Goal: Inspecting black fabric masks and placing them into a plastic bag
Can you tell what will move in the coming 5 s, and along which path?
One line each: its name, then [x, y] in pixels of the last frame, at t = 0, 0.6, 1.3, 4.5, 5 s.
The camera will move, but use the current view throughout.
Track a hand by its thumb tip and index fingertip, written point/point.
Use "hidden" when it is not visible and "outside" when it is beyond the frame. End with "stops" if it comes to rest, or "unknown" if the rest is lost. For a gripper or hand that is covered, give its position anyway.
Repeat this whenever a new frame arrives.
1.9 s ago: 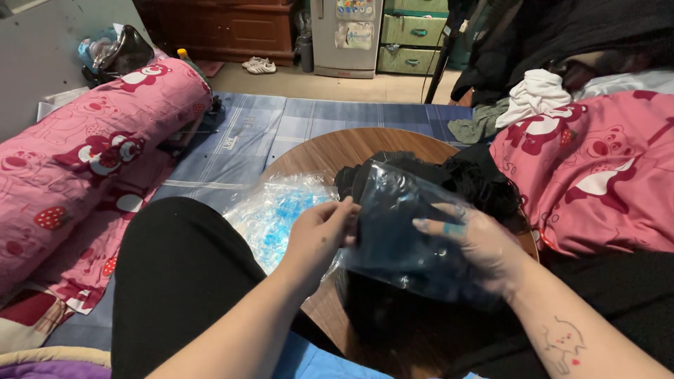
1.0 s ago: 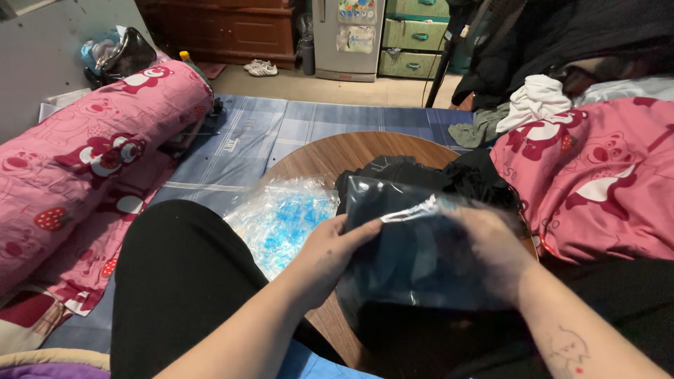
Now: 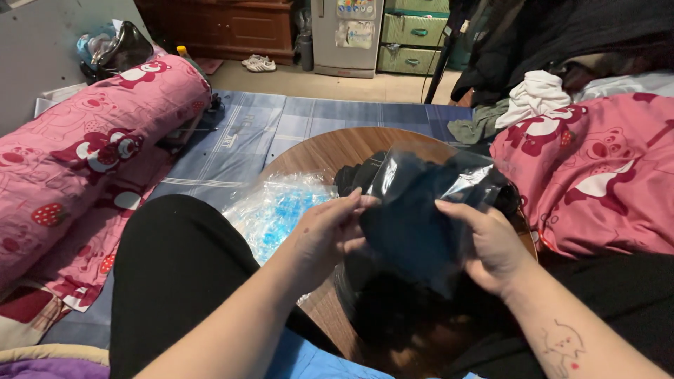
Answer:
clear plastic bag with black masks: [423, 219] [390, 209] [416, 234] hidden hidden
left hand: [363, 192]/[377, 205] [380, 201]/[375, 210] [343, 183]/[358, 193] [357, 205]/[369, 218] [361, 205]/[370, 221]
right hand: [435, 200]/[433, 191] [433, 196]/[416, 198] [454, 244]/[441, 227] unknown

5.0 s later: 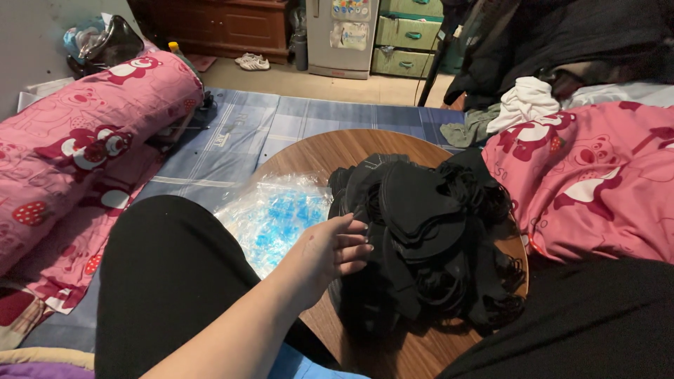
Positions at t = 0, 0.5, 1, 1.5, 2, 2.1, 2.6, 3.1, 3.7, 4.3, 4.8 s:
black fabric mask: [419, 198] [419, 198] [419, 198] [419, 198] [414, 197] [425, 191] [403, 275] [389, 253] [348, 217] [347, 218] [354, 223]
left hand: [354, 214]/[364, 230] [356, 217]/[364, 232] [360, 222]/[366, 238] [363, 221]/[370, 239] [348, 215]/[363, 237] [340, 213]/[358, 234] [348, 201]/[374, 235] [369, 222]/[385, 236] [339, 193]/[350, 205] [341, 191]/[352, 197] [348, 196]/[360, 205]

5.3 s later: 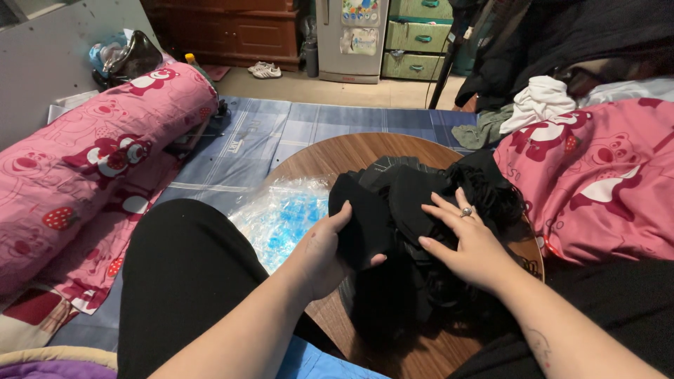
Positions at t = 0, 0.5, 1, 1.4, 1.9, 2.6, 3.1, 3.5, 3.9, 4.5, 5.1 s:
black fabric mask: [417, 200] [417, 200] [421, 196] [464, 161] [392, 238] [390, 243] [386, 242] [362, 215] [337, 210] [340, 212] [342, 214]
left hand: [355, 197]/[367, 206] [354, 197]/[367, 207] [358, 199]/[366, 210] [363, 211]/[387, 218] [355, 199]/[401, 219] [387, 225]/[405, 234] [382, 214]/[400, 243] [348, 197]/[358, 217] [320, 193]/[337, 209] stops
right hand: [422, 242]/[422, 209] [428, 241]/[422, 209] [452, 210]/[440, 194] [499, 158]/[501, 161] [404, 204]/[403, 199] [405, 208]/[403, 202] [403, 221]/[396, 205] [416, 219]/[417, 204] [425, 217]/[429, 197] [412, 243]/[432, 200] [435, 226]/[430, 204]

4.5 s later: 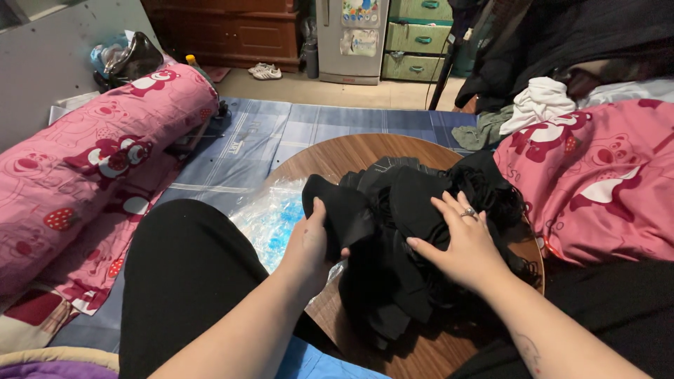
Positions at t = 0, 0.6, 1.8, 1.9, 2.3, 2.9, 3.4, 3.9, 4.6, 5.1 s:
black fabric mask: [417, 200] [419, 201] [387, 240] [387, 241] [391, 246] [389, 247] [388, 250] [357, 218] [341, 216] [347, 220]
left hand: [321, 194]/[335, 212] [323, 195]/[335, 213] [348, 198]/[393, 216] [348, 198]/[394, 216] [393, 226]/[405, 242] [388, 228]/[392, 250] [390, 233]/[393, 259] [336, 200]/[352, 224] [318, 201]/[335, 222] [326, 202]/[341, 224]
right hand: [413, 243]/[433, 201] [435, 227]/[431, 205] [404, 221]/[401, 206] [404, 223]/[402, 206] [405, 224]/[401, 205] [403, 228]/[397, 209] [397, 236]/[391, 202] [414, 230]/[413, 206] [417, 245]/[430, 205] [434, 227]/[432, 204]

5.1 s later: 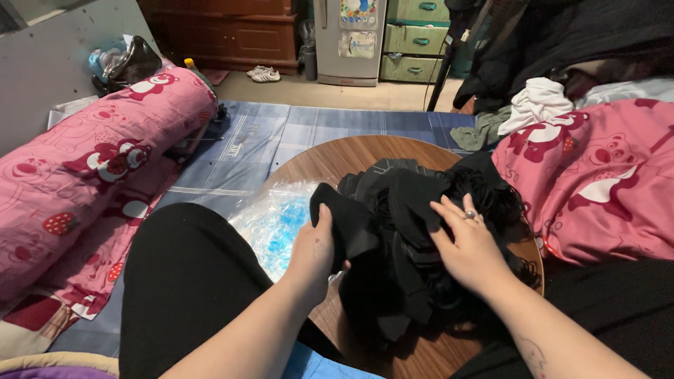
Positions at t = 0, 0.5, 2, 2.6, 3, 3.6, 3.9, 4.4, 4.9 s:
black fabric mask: [345, 221] [365, 229] hidden hidden hidden hidden hidden hidden hidden
black fabric mask: [417, 202] [457, 168] [393, 248] [388, 246] [389, 251] [386, 234] [361, 216] [340, 213] [326, 211]
left hand: [324, 204]/[340, 226] [348, 206]/[373, 227] [392, 225]/[406, 248] [390, 233]/[391, 249] [400, 249]/[397, 266] [377, 215]/[382, 247] [342, 199]/[357, 233] [318, 198]/[336, 224] [301, 200]/[324, 222]
right hand: [433, 227]/[431, 204] [479, 184]/[474, 203] [406, 218]/[405, 209] [402, 230]/[398, 203] [400, 229]/[389, 198] [399, 245]/[405, 190] [418, 230]/[418, 204] [416, 230]/[414, 211] [415, 239]/[425, 206]

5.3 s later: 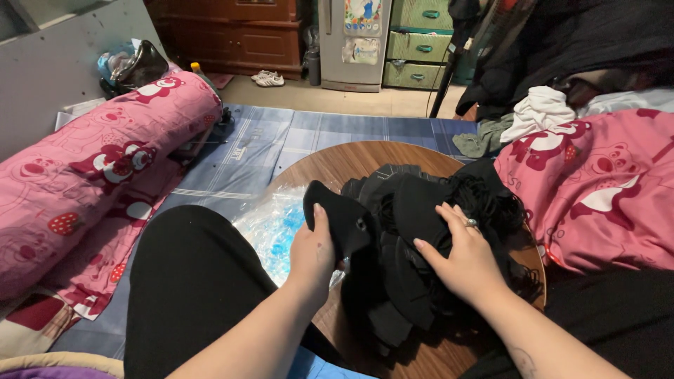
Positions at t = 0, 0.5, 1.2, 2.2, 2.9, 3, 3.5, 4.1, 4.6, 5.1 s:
black fabric mask: [421, 206] [421, 206] [421, 211] [391, 244] [391, 247] [391, 248] [388, 250] [369, 225] [334, 211] [338, 213]
left hand: [315, 205]/[337, 231] [322, 203]/[344, 235] [335, 206]/[354, 232] [349, 202]/[397, 217] [389, 227]/[392, 251] [389, 228]/[393, 252] [397, 239]/[402, 261] [355, 205]/[367, 239] [318, 197]/[339, 225] [314, 199]/[336, 228]
right hand: [419, 244]/[437, 210] [428, 235]/[431, 217] [448, 228]/[439, 209] [408, 221]/[406, 205] [408, 220]/[403, 208] [409, 223]/[401, 209] [403, 229]/[392, 204] [413, 237]/[416, 205] [437, 234]/[432, 204] [422, 253]/[428, 211]

